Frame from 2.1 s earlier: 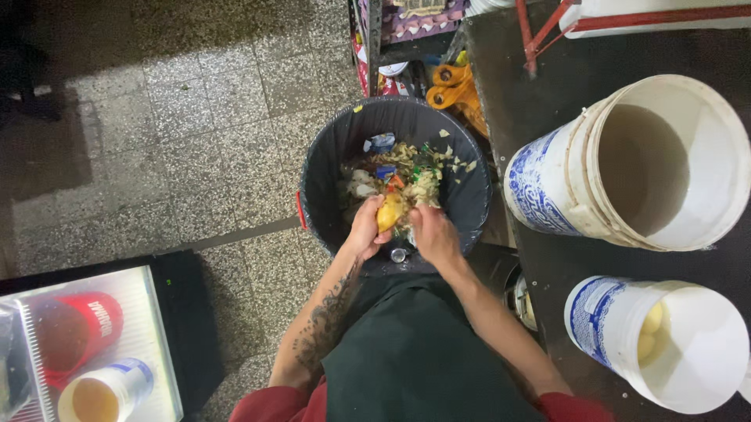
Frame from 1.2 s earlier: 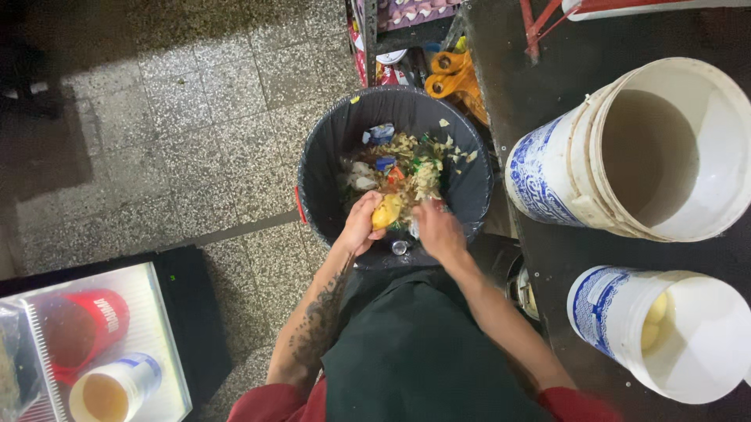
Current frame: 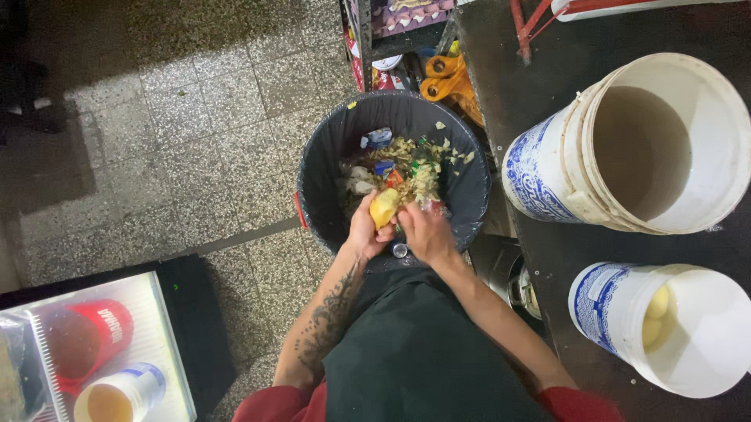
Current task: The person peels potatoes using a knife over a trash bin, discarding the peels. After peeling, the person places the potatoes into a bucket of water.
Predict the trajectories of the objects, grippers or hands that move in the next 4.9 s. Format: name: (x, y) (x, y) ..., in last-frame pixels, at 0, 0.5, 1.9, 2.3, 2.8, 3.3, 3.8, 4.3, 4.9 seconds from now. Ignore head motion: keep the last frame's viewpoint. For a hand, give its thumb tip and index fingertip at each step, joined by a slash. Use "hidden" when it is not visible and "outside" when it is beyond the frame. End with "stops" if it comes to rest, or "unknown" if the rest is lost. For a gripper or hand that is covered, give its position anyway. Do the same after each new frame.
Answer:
red-handled peeling knife: (401, 210) (415, 202) (416, 205) (402, 206) (409, 203) (416, 205) (420, 205) (397, 215) (415, 203)
left hand: (375, 188)/(395, 210) (375, 194)/(392, 210) (389, 189)/(390, 174) (381, 184)/(390, 188) (386, 187)/(393, 189) (388, 208)/(392, 198) (398, 224)/(395, 212) (403, 228)/(391, 211) (393, 231)/(387, 203)
right hand: (398, 216)/(405, 216) (412, 208)/(421, 215) (405, 205)/(412, 221) (403, 217)/(414, 217) (412, 211)/(421, 216) (414, 210)/(421, 218) (423, 206)/(432, 212) (397, 225)/(406, 224) (417, 208)/(424, 214)

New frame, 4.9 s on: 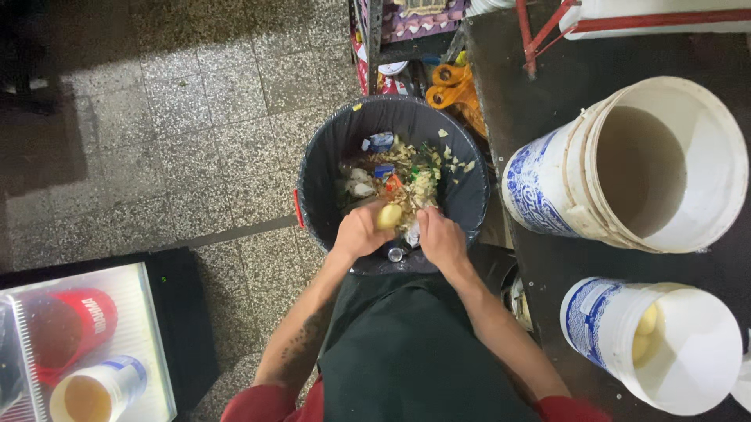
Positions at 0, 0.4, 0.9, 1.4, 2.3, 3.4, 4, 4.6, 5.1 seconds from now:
red-handled peeling knife: (417, 209) (415, 212) (412, 208) (418, 202) (412, 210) (402, 212) (419, 205) (416, 215) (400, 214)
left hand: (393, 235)/(389, 206) (389, 227)/(384, 204) (400, 222)/(390, 197) (398, 219)/(391, 203) (379, 199)/(383, 199) stops
right hand: (418, 214)/(425, 220) (414, 216)/(420, 221) (410, 213)/(414, 221) (424, 210)/(424, 222) (406, 217)/(415, 221) (404, 222)/(410, 225) (422, 211)/(425, 222) (412, 218)/(422, 228) (402, 223)/(408, 226)

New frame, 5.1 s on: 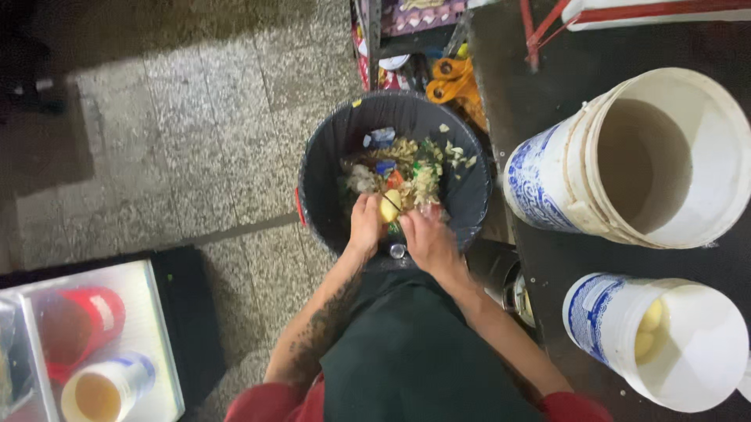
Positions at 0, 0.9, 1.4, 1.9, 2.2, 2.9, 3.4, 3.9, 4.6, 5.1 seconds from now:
yellow potato: (390, 206) (379, 212) (377, 217) (380, 211) (386, 209) (384, 216) (383, 212) (388, 219) (382, 196) (384, 200)
red-handled peeling knife: (399, 211) (413, 210) (418, 203) (414, 213) (407, 212) (414, 208) (401, 215) (417, 208) (407, 213) (397, 212)
left hand: (376, 196)/(384, 200) (374, 205)/(389, 212) (368, 199)/(390, 209) (373, 193)/(383, 200) (376, 192)/(382, 204) (373, 200)/(381, 207) (373, 192)/(391, 206) (390, 207)/(393, 201) (367, 175)/(398, 188) (373, 178)/(396, 194)
right hand: (401, 220)/(407, 222) (411, 219)/(417, 227) (418, 209)/(420, 215) (412, 220)/(415, 224) (405, 216)/(415, 222) (412, 211)/(418, 219) (399, 223)/(404, 229) (399, 210)/(407, 210) (405, 219)/(411, 228) (396, 222)/(410, 224)

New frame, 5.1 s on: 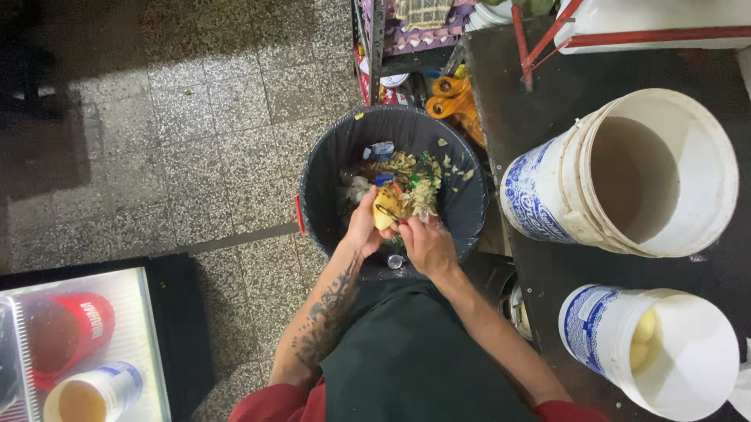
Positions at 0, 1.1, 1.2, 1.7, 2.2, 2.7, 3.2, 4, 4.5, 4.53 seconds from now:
red-handled peeling knife: (398, 219) (402, 227) (402, 221) (407, 220) (421, 219) (413, 220) (421, 209) (421, 218) (410, 216) (409, 217)
left hand: (376, 186)/(398, 203) (377, 192)/(389, 208) (378, 193)/(391, 208) (379, 195)/(390, 209) (372, 195)/(383, 210) (375, 193)/(390, 207) (369, 198)/(388, 196) (392, 239)/(393, 202) (402, 241)/(399, 207) (400, 241)/(398, 207)
right hand: (397, 230)/(410, 232) (400, 234)/(411, 240) (404, 231)/(417, 236) (405, 228)/(415, 232) (422, 223)/(427, 228) (410, 225)/(415, 233) (423, 219)/(429, 228) (418, 225)/(424, 221) (414, 225)/(426, 229) (413, 226)/(425, 230)

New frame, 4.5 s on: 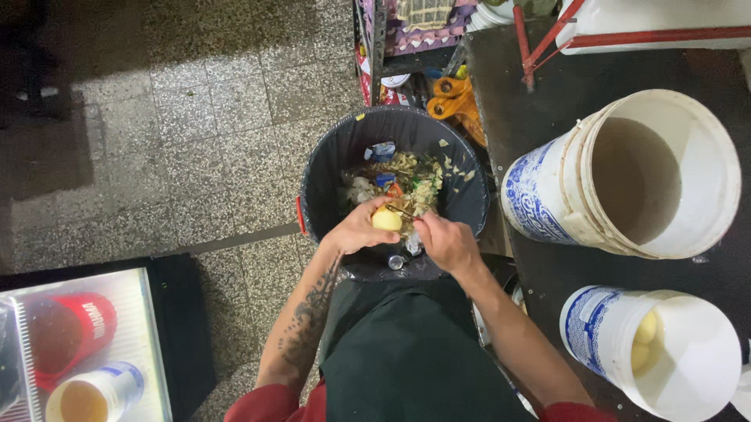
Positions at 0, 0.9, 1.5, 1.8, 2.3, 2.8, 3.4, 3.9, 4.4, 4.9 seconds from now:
yellow potato: (387, 218) (390, 213) (388, 215) (390, 220) (377, 206) (383, 208) (381, 208) (379, 206) (383, 215) (382, 212)
red-handled peeling knife: (411, 216) (417, 212) (418, 216) (414, 218) (427, 216) (394, 222) (398, 217) (406, 212) stops
left hand: (402, 240)/(400, 206) (401, 233)/(394, 209) (399, 234)/(396, 203) (398, 238)/(390, 210) (374, 199)/(382, 185) (366, 188)/(381, 185) (365, 195)/(369, 186) (394, 208)/(378, 191) (402, 225)/(389, 197) (397, 219)/(384, 195)
right hand: (414, 225)/(426, 229) (417, 219)/(427, 222) (416, 226)/(424, 232) (418, 226)/(423, 233) (428, 215)/(436, 227) (394, 232)/(404, 235) (397, 226)/(402, 232) (407, 224)/(413, 231) (412, 225)/(423, 227) (412, 223)/(419, 223)

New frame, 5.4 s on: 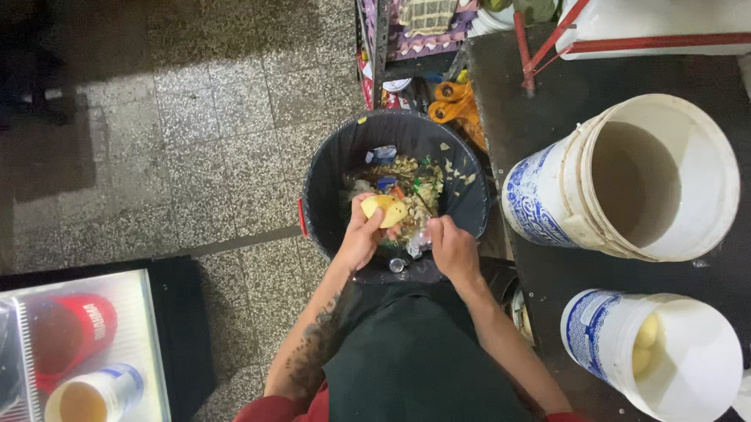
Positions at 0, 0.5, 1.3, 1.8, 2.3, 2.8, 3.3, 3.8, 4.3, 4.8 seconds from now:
red-handled peeling knife: (428, 212) (406, 223) (399, 227) (418, 220) (418, 220) (400, 228) (403, 230) (403, 234) (406, 231) (423, 207)
left hand: (378, 208)/(373, 196) (377, 191)/(395, 188) (347, 182)/(400, 189) (357, 183)/(398, 198) (370, 185)/(395, 203) (367, 185)/(397, 203) (365, 184)/(393, 200) (371, 190)/(390, 205) (373, 192)/(385, 202) (388, 208)/(384, 196)
right hand: (431, 223)/(436, 232) (408, 233)/(413, 235) (404, 240)/(418, 245) (419, 224)/(427, 232) (417, 224)/(426, 230) (404, 236)/(416, 241) (408, 238)/(416, 238) (404, 243)/(413, 245) (403, 238)/(412, 243) (424, 216)/(414, 228)

